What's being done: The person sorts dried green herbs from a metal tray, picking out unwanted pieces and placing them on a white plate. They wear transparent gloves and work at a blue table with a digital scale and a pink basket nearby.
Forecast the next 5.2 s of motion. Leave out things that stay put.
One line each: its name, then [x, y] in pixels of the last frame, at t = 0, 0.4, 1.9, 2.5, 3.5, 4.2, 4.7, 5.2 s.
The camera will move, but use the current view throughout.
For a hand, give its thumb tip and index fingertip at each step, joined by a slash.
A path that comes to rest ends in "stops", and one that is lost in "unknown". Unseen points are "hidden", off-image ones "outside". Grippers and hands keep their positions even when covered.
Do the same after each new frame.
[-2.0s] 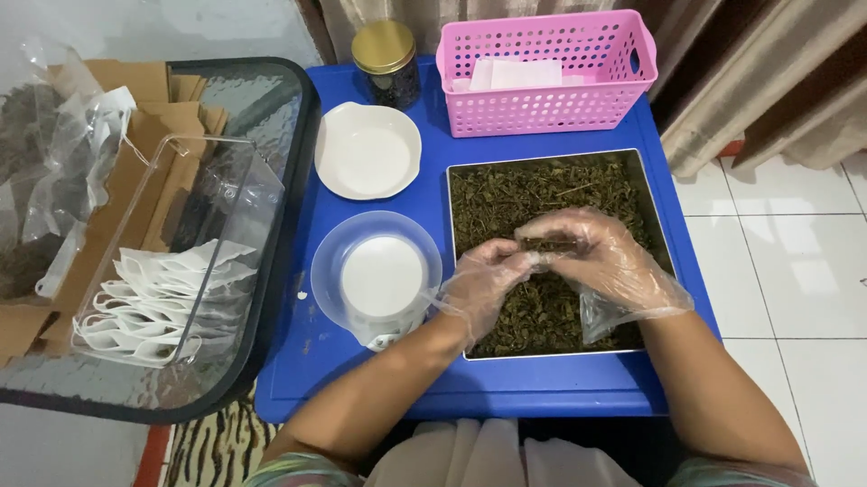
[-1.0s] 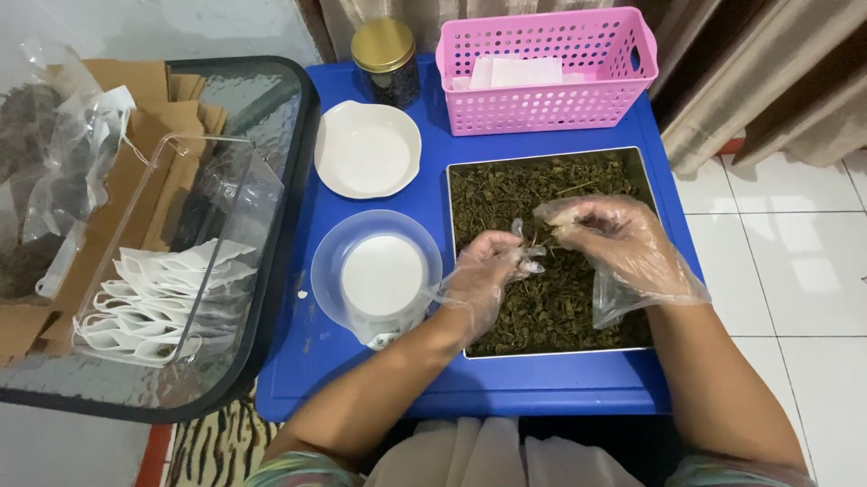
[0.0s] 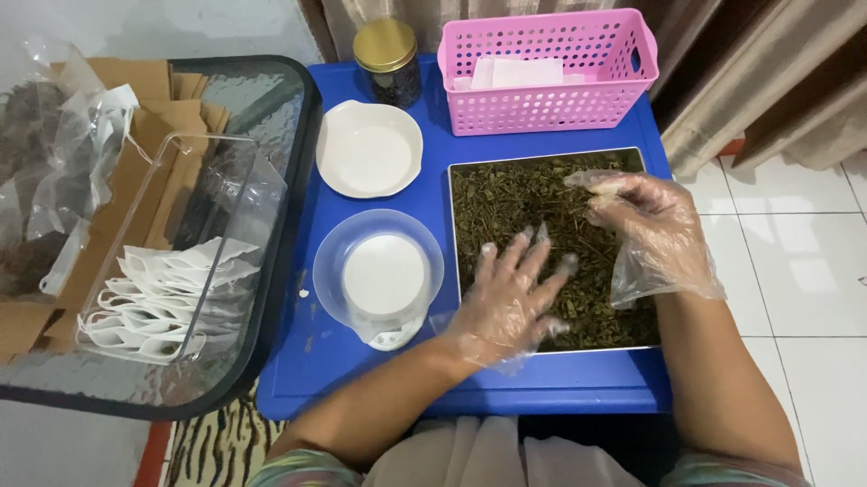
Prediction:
small bunch of dried herb stems: [589, 202] [594, 194] [375, 140] stops
left hand: [561, 318]/[568, 265] [554, 332]/[565, 277] [548, 340]/[567, 276] [538, 316]/[550, 258] [524, 293]/[544, 255] [539, 298]/[541, 257] [549, 300]/[543, 270] [538, 304]/[543, 274]
right hand: [586, 201]/[596, 182] [607, 201]/[608, 190] [561, 260]/[550, 231] [573, 262]/[565, 236] [597, 213]/[588, 200] [566, 255]/[543, 221] [572, 218]/[555, 212] [553, 218]/[536, 216]

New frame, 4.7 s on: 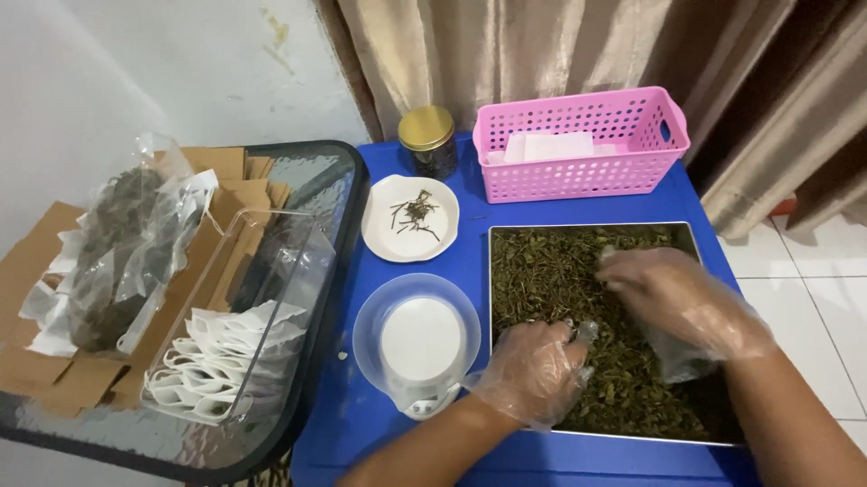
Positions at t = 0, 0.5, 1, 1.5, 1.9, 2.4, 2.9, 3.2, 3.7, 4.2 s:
left hand: [594, 372]/[586, 339] [583, 376]/[586, 344] [594, 338]/[569, 277] [570, 322]/[572, 312] [559, 311]/[565, 312] [565, 314]/[562, 311] [576, 327]/[579, 299] [563, 321]/[562, 310] [553, 323]/[554, 304] [586, 335]/[571, 293]
right hand: [612, 286]/[595, 280] [593, 286]/[575, 283] [597, 322]/[576, 311] [585, 330]/[571, 305] [598, 313]/[582, 295] [599, 316]/[571, 293] [599, 318]/[568, 280] [604, 298]/[591, 299] [571, 339]/[549, 296] [589, 319]/[572, 305]

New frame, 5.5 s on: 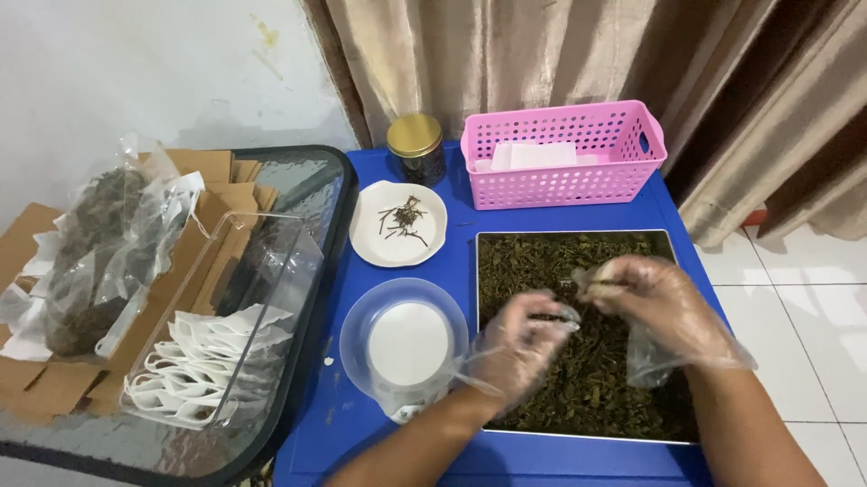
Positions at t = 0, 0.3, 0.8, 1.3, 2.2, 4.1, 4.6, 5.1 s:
small clump of dried herb stems: [583, 287] [522, 279] hidden hidden hidden hidden hidden hidden
left hand: [562, 330]/[552, 298] [585, 404]/[605, 356] [569, 406]/[581, 351] [583, 407]/[589, 363] [559, 432]/[596, 356] [545, 348]/[565, 357] [584, 395]/[595, 379] [537, 355]/[561, 343]
right hand: [596, 293]/[596, 297] [524, 284]/[530, 296] [398, 169]/[415, 155] [446, 240]/[447, 225] [460, 230]/[471, 222] [551, 319]/[524, 289] [549, 330]/[516, 289] [547, 296]/[546, 310]

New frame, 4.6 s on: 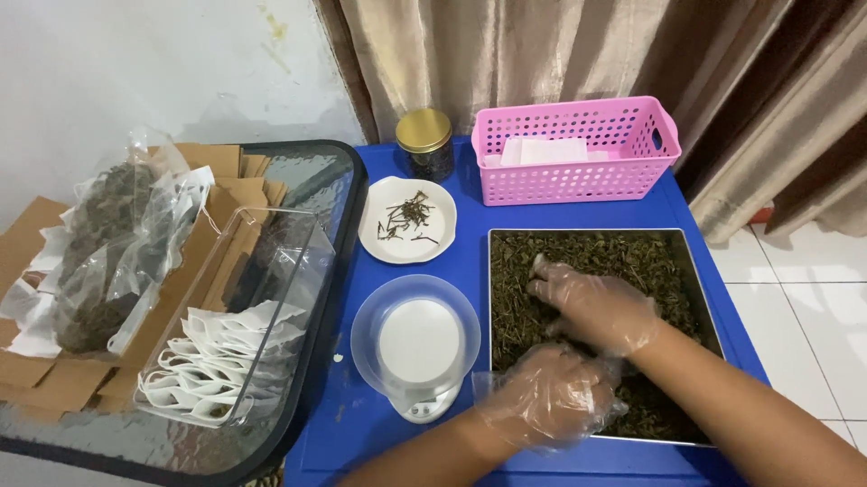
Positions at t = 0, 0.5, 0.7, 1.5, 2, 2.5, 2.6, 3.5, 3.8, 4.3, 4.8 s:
tangled bunch of dried herb stems: hidden hidden [586, 301] [575, 309] [577, 309] [572, 305] [573, 306] [576, 301] [576, 301] [573, 299] [574, 314]
left hand: [598, 394]/[608, 378] [552, 354]/[577, 342] [583, 341]/[588, 293] [560, 322]/[555, 304] [565, 318]/[547, 297] [559, 316]/[543, 292] [557, 316]/[544, 292] [553, 312]/[542, 292] [553, 314]/[536, 294] [551, 312]/[535, 292] [564, 321]/[564, 309]
right hand: [563, 329]/[530, 287] [563, 295]/[562, 309] [579, 300]/[566, 281] [586, 317]/[566, 299] [606, 284]/[596, 276] [605, 308]/[577, 293] [603, 308]/[578, 295] [609, 286]/[585, 284] [612, 285]/[588, 283] [617, 282]/[594, 275] [566, 332]/[554, 297]

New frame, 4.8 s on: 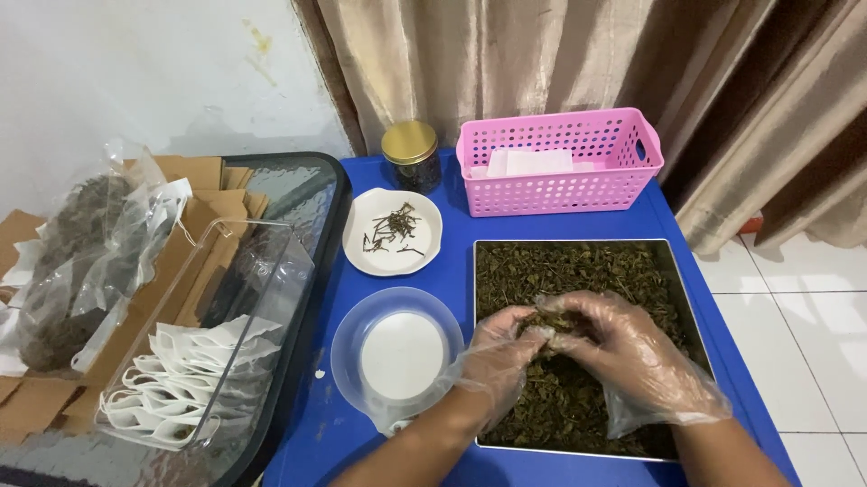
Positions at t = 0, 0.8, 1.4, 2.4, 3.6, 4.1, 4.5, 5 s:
tangled bunch of dried herb stems: [557, 323] [559, 310] [558, 333] [558, 311] [565, 318] [566, 314] [566, 310] [578, 303]
left hand: [548, 330]/[548, 318] [544, 324]/[537, 308] [549, 327]/[539, 310] [547, 329]/[535, 306] [575, 355]/[576, 349] [561, 347]/[565, 352] [556, 332]/[567, 355] [563, 344]/[560, 351]
right hand: [547, 343]/[536, 307] [588, 307]/[577, 284] [548, 360]/[532, 314] [580, 321]/[574, 302] [574, 325]/[571, 307] [578, 322]/[576, 305] [578, 321]/[577, 304] [585, 313]/[585, 296]

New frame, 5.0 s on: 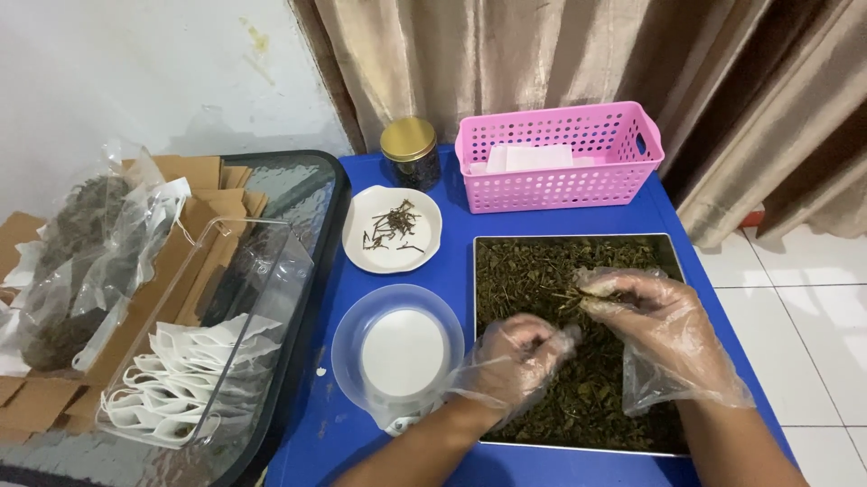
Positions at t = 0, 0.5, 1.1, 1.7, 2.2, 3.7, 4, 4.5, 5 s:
tangled bunch of dried herb stems: [578, 299] [559, 316] [558, 316] [565, 310] [572, 301] [486, 251] [387, 198] [387, 228] [387, 228]
left hand: [564, 341]/[561, 347] [567, 343]/[557, 339] [566, 343]/[562, 336] [562, 345]/[562, 351] [569, 344]/[564, 355] [582, 417]/[593, 352] [576, 422]/[582, 362] [579, 417]/[588, 345] [559, 399]/[595, 356]
right hand: [586, 309]/[585, 292] [573, 323]/[570, 310] [572, 322]/[569, 307] [576, 319]/[573, 303] [582, 315]/[580, 295] [486, 261]/[478, 244] [377, 193]/[378, 182] [447, 158]/[454, 177] [609, 343]/[597, 316]

